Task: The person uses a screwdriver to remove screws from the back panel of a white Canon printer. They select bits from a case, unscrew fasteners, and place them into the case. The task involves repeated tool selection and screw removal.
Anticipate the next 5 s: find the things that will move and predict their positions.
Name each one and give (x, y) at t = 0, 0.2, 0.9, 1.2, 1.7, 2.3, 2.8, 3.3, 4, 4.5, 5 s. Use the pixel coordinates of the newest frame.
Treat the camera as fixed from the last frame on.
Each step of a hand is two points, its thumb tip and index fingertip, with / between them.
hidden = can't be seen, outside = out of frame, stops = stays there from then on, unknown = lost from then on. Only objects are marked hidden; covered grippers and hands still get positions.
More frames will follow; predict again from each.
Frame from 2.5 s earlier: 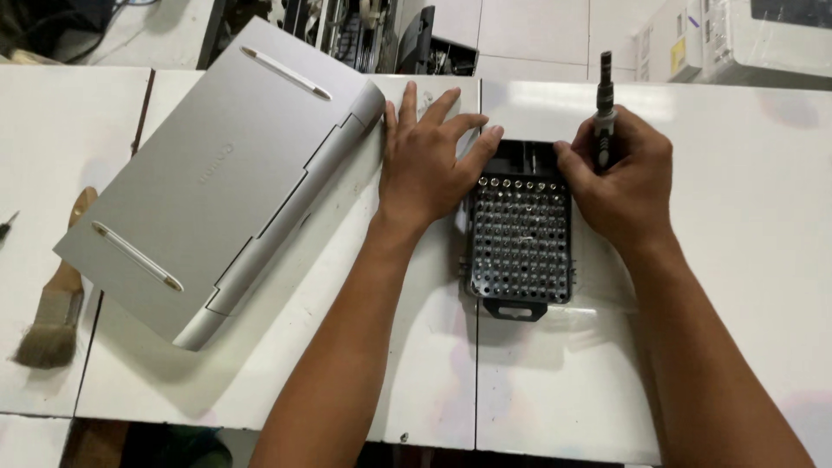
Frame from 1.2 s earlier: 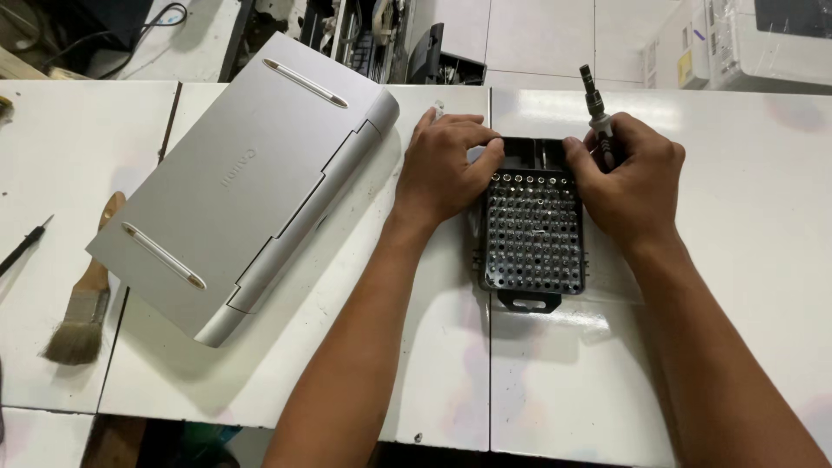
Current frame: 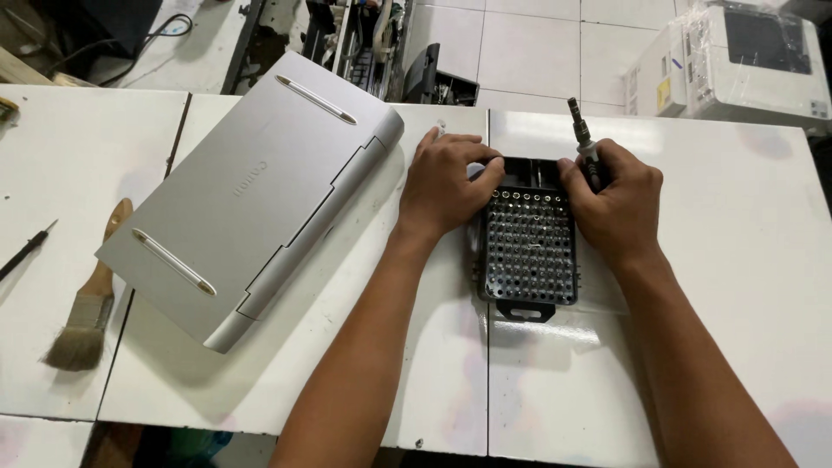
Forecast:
black and grey precision screwdriver: (588, 151) (586, 152) (566, 155) (578, 156) (586, 152) (596, 149) (603, 144) (597, 146) (562, 157) (561, 167) (562, 164)
small metal screwdriver bit: hidden hidden hidden hidden hidden hidden hidden hidden (496, 141) (508, 139) (517, 131)
left hand: (501, 159)/(502, 156) (499, 159)/(501, 156) (485, 162)/(488, 162) (499, 164)/(499, 162) (509, 158)/(508, 151) (518, 158)/(513, 147) (499, 234)/(503, 233) (506, 237)/(510, 238) (484, 128)/(476, 117) (505, 133)/(497, 116) (518, 133)/(509, 114)
right hand: (565, 158)/(575, 172) (563, 158)/(575, 173) (548, 164)/(560, 179) (556, 166)/(576, 182) (563, 157)/(579, 173) (572, 154)/(584, 167) (576, 153)/(592, 174) (576, 154)/(588, 168) (560, 153)/(569, 163) (553, 162)/(563, 168) (549, 164)/(562, 164)

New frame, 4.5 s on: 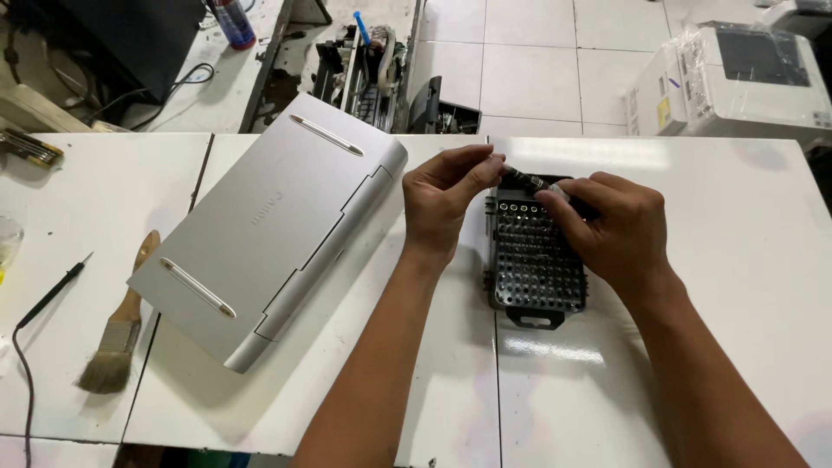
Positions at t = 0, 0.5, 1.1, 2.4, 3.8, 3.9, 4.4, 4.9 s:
black and grey precision screwdriver: (553, 190) (553, 187) (552, 192) (432, 278) (424, 270) (425, 269) (431, 276) (434, 296)
small metal screwdriver bit: (502, 166) (509, 159) (513, 161) (408, 225) (402, 243) (403, 242) (405, 252) (402, 271)
silver-white Canon printer: (269, 229) (269, 229) (269, 229) (279, 239) (281, 249) (282, 248) (284, 259) (280, 265)
left hand: (499, 161)/(490, 146) (510, 160)/(501, 144) (517, 171)/(497, 125) (360, 249)/(370, 182) (382, 244)/(381, 187) (383, 243)/(382, 185) (392, 249)/(385, 189) (385, 263)/(382, 201)
right hand: (545, 186)/(555, 190) (541, 187)/(554, 187) (557, 189)/(552, 200) (429, 289)/(425, 284) (427, 279)/(426, 257) (426, 278)/(425, 256) (435, 286)/(427, 259) (441, 309)/(431, 281)

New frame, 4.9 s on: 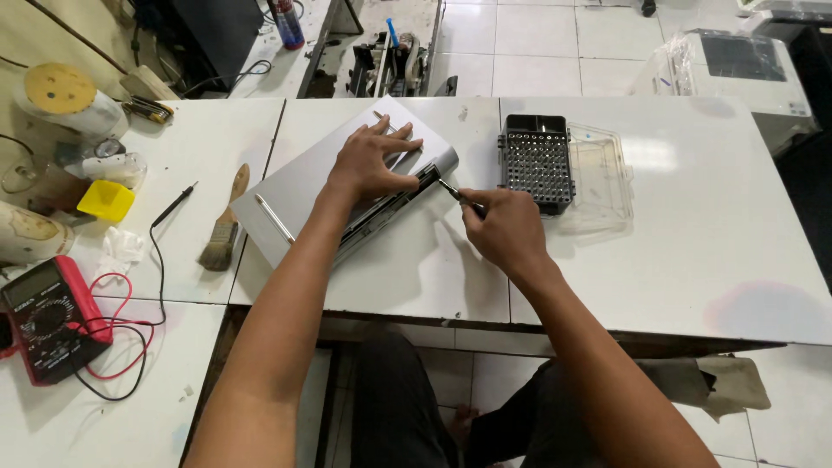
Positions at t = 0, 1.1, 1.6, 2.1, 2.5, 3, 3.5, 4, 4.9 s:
left hand: (425, 183)/(422, 141) (421, 187)/(426, 129) (427, 180)/(418, 124) stops
right hand: (468, 207)/(460, 190) (463, 202)/(457, 219) (466, 199)/(461, 215) (469, 200)/(472, 206) (462, 199)/(468, 191) stops

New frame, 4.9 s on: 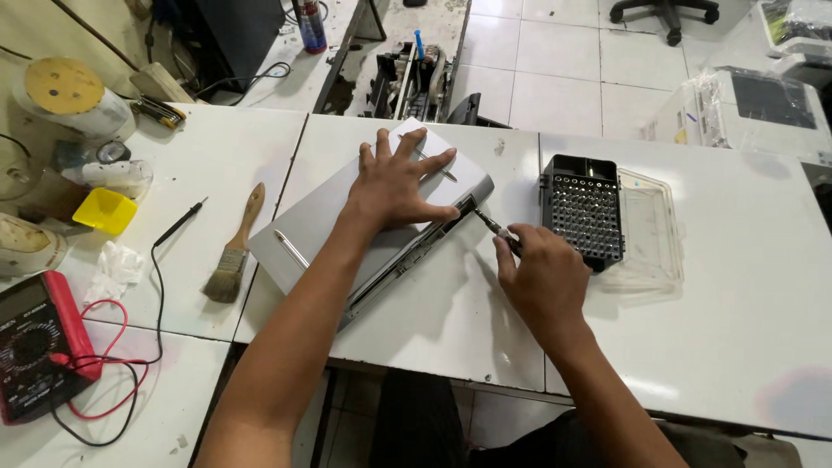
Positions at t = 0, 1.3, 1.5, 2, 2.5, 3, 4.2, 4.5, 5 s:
black and grey precision screwdriver: (503, 234) (494, 236) (493, 237) (498, 257) (496, 258) (499, 259) (499, 252) stops
small metal screwdriver bit: (477, 213) (478, 208) (479, 207) (477, 231) (479, 233) (482, 234) (481, 230) stops
left hand: (458, 213)/(449, 155) (462, 213)/(450, 148) (468, 200)/(451, 152) (464, 230)/(459, 172) (470, 230)/(461, 173) (468, 232)/(465, 175) (474, 231)/(466, 173) stops
right hand: (499, 239)/(509, 232) (499, 249)/(488, 233) (498, 254)/(496, 231) (512, 262)/(496, 270) (505, 258)/(489, 270) (502, 274)/(501, 255) (496, 261)/(508, 260) (510, 253)/(503, 272) (504, 251)/(505, 271)

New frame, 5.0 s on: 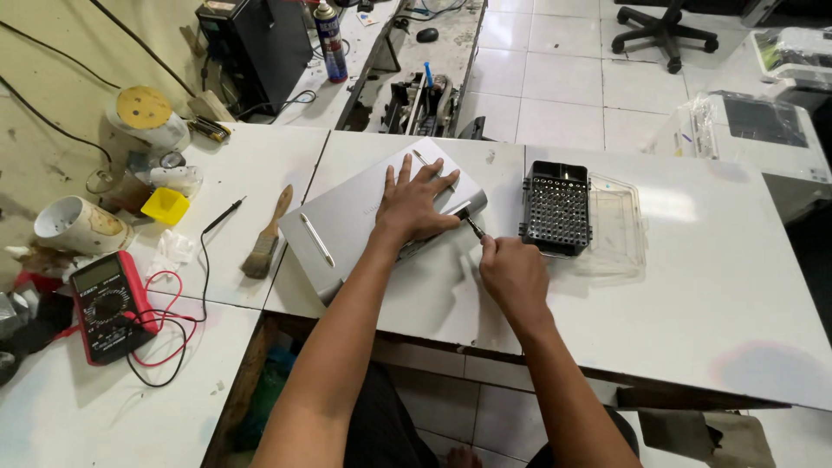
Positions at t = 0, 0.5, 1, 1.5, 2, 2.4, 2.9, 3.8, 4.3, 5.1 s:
right hand: (488, 240)/(491, 259) (482, 254)/(486, 256) (499, 258)/(493, 239) (497, 255)/(487, 236) (493, 257)/(488, 234) (494, 244)/(487, 234) (479, 245)/(480, 237) stops

